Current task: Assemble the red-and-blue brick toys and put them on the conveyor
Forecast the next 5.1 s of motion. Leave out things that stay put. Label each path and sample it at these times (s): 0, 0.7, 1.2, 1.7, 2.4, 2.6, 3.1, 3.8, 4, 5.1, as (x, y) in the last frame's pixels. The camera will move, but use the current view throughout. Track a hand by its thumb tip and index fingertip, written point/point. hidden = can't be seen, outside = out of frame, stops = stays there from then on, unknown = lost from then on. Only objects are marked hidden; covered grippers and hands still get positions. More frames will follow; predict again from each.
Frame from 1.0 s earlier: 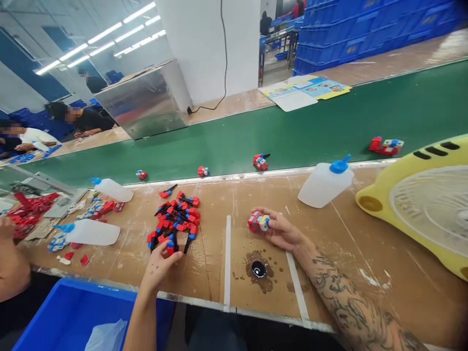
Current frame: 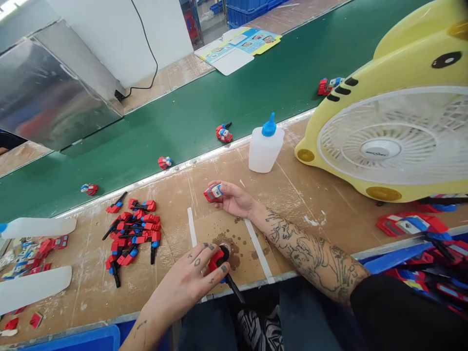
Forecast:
red-and-blue toy body: (214, 193) (208, 199) (195, 204) (139, 204) (156, 155) (178, 157) (181, 142) (242, 118) stops
red-and-blue toy body: (165, 163) (165, 163) (165, 163) (165, 163) (207, 171) (215, 182) (211, 180) (216, 174) (214, 181) (212, 191)
red-and-blue toy arm with black rod: (221, 264) (192, 239) (188, 205) (159, 198) (167, 147) (181, 141) (186, 141) hidden hidden hidden
red-and-blue toy arm with black rod: hidden hidden hidden hidden hidden hidden hidden hidden (153, 234) (170, 242)
left hand: (209, 270)/(230, 267) (194, 245)/(192, 229) (197, 213)/(190, 201) (178, 200)/(170, 196) (178, 161)/(171, 151) (191, 155)/(182, 144) (197, 148)/(181, 143) (160, 241)/(152, 237) (156, 238)/(148, 229) (170, 247)/(167, 237)
right hand: (219, 188)/(211, 185) (217, 202)/(207, 189) (206, 217)/(202, 192) (176, 219)/(163, 202) (192, 179)/(190, 159) (202, 190)/(198, 176) (203, 187)/(200, 174) (205, 174)/(203, 165) (203, 183)/(202, 171) (216, 183)/(206, 184)

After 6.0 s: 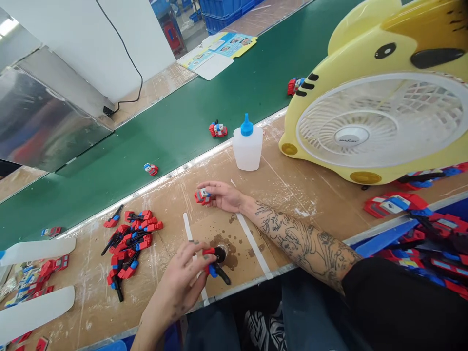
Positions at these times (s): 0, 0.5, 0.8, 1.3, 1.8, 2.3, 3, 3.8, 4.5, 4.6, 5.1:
red-and-blue toy body: (203, 196) (186, 205) (183, 202) (184, 161) (188, 146) (182, 148) stops
red-and-blue toy body: (151, 169) (151, 169) (151, 169) (151, 169) (151, 169) (151, 169) (167, 191) (186, 218) (198, 201) stops
red-and-blue toy arm with black rod: (214, 263) (183, 205) (185, 200) (185, 159) (193, 140) hidden hidden hidden hidden hidden hidden
red-and-blue toy arm with black rod: hidden hidden hidden hidden hidden hidden hidden (139, 281) (162, 260) (168, 258) (184, 284)
left hand: (202, 269)/(217, 260) (188, 211)/(180, 200) (193, 208)/(189, 197) (198, 165)/(190, 162) (199, 152)/(194, 148) (176, 186)/(171, 176) (150, 257)/(149, 245) (151, 272)/(138, 260) (159, 269)/(162, 257) (162, 269)/(168, 253) (188, 290)/(185, 272)
right hand: (205, 190)/(200, 188) (203, 209)/(196, 191) (196, 214)/(191, 197) (202, 198)/(202, 173) (199, 202)/(196, 189) (199, 200)/(198, 192) (177, 158)/(177, 146) (188, 225)/(185, 208) (205, 201)/(196, 190) (205, 201)/(196, 190) (205, 203)/(199, 188)

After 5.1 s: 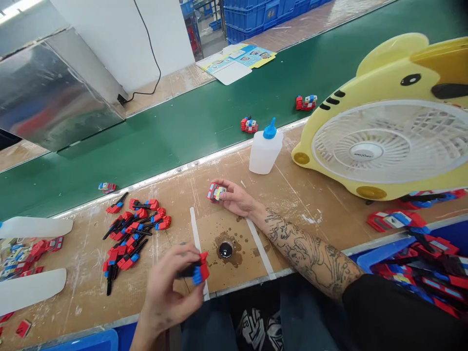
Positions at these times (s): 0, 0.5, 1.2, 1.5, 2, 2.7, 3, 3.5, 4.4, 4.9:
red-and-blue toy body: (216, 193) (220, 190) (210, 197) (210, 198) (199, 192) (175, 219) (189, 199) (196, 148) stops
red-and-blue toy arm with black rod: (198, 270) (229, 261) (193, 210) (195, 204) (187, 190) (183, 212) (191, 200) (196, 139) hidden hidden
left hand: (200, 277)/(201, 258) (220, 265)/(233, 261) (199, 217)/(192, 205) (201, 210)/(196, 203) (201, 195)/(193, 190) (153, 232)/(177, 196) (165, 216)/(188, 192) (199, 154)/(196, 137) (165, 231)/(168, 219) (167, 227)/(169, 220)
right hand: (219, 196)/(214, 182) (219, 196)/(213, 182) (216, 203)/(211, 189) (206, 214)/(210, 193) (203, 213)/(205, 190) (212, 195)/(214, 192) (210, 196)/(214, 194) (207, 202)/(213, 205) (205, 202)/(215, 207) (174, 176)/(172, 169)

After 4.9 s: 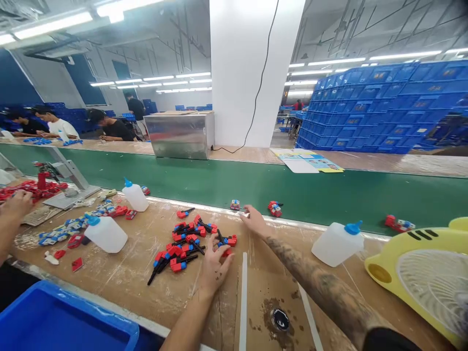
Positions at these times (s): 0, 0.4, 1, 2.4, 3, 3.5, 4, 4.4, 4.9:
red-and-blue toy body: (235, 205) (240, 208) (294, 246) (297, 247) (294, 248) (258, 204) (264, 207) (275, 208) (275, 208)
red-and-blue toy arm with black rod: (222, 253) (219, 254) (233, 251) (270, 247) (274, 239) (256, 197) (264, 201) hidden hidden
left hand: (227, 254)/(231, 249) (224, 259)/(224, 235) (232, 251)/(234, 246) (279, 257)/(267, 244) (293, 254)/(279, 244) (254, 211)/(254, 199) (265, 212)/(261, 200) (242, 232)/(234, 224) (239, 247)/(244, 247)
right hand: (243, 216)/(242, 210) (239, 211)/(240, 207) (296, 244)/(286, 235) (295, 253)/(285, 240) (280, 259)/(284, 247) (276, 255)/(279, 255) (274, 254)/(280, 263) (278, 252)/(280, 260) (264, 238)/(267, 248)

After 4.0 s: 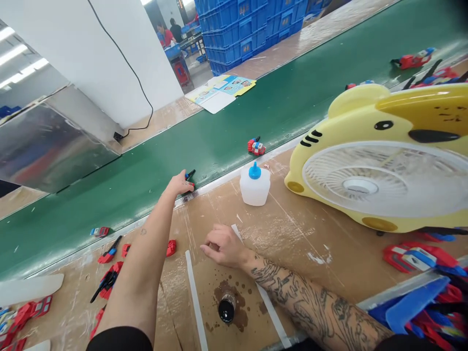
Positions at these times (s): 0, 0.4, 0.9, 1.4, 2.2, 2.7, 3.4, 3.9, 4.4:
red-and-blue toy body: (100, 231) (100, 231) (100, 231) (63, 265) (137, 305) (180, 313) (204, 294) (182, 318) (166, 317)
red-and-blue toy arm with black rod: (171, 248) (171, 248) (175, 244) (168, 249) (156, 258) (174, 275) (224, 328) (182, 264) (186, 247)
left hand: (195, 188)/(188, 176) (173, 235)/(166, 228) (175, 255)/(183, 249) (171, 255)/(175, 249) (160, 267)/(161, 249) (169, 283)/(175, 273) (218, 342)/(232, 337) (188, 275)/(179, 255) (193, 256)/(191, 245)
right hand: (202, 247)/(211, 252) (204, 242)/(210, 248) (183, 240)/(195, 243) (108, 237)/(109, 230) (186, 236)/(182, 225) (210, 245)/(206, 226) (210, 244)/(208, 225) (207, 250)/(201, 231) (201, 261)/(200, 234)

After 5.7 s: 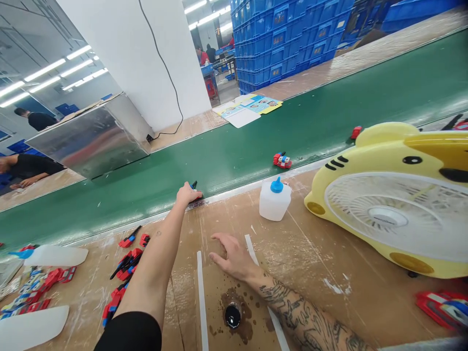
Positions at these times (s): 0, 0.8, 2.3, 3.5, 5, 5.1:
red-and-blue toy body: (196, 198) (169, 219) stops
left hand: (202, 196)/(191, 188) (193, 241)/(196, 239) (184, 246)/(188, 238) (184, 252)/(191, 240) stops
right hand: (213, 255)/(210, 240) (213, 249)/(217, 257) unknown

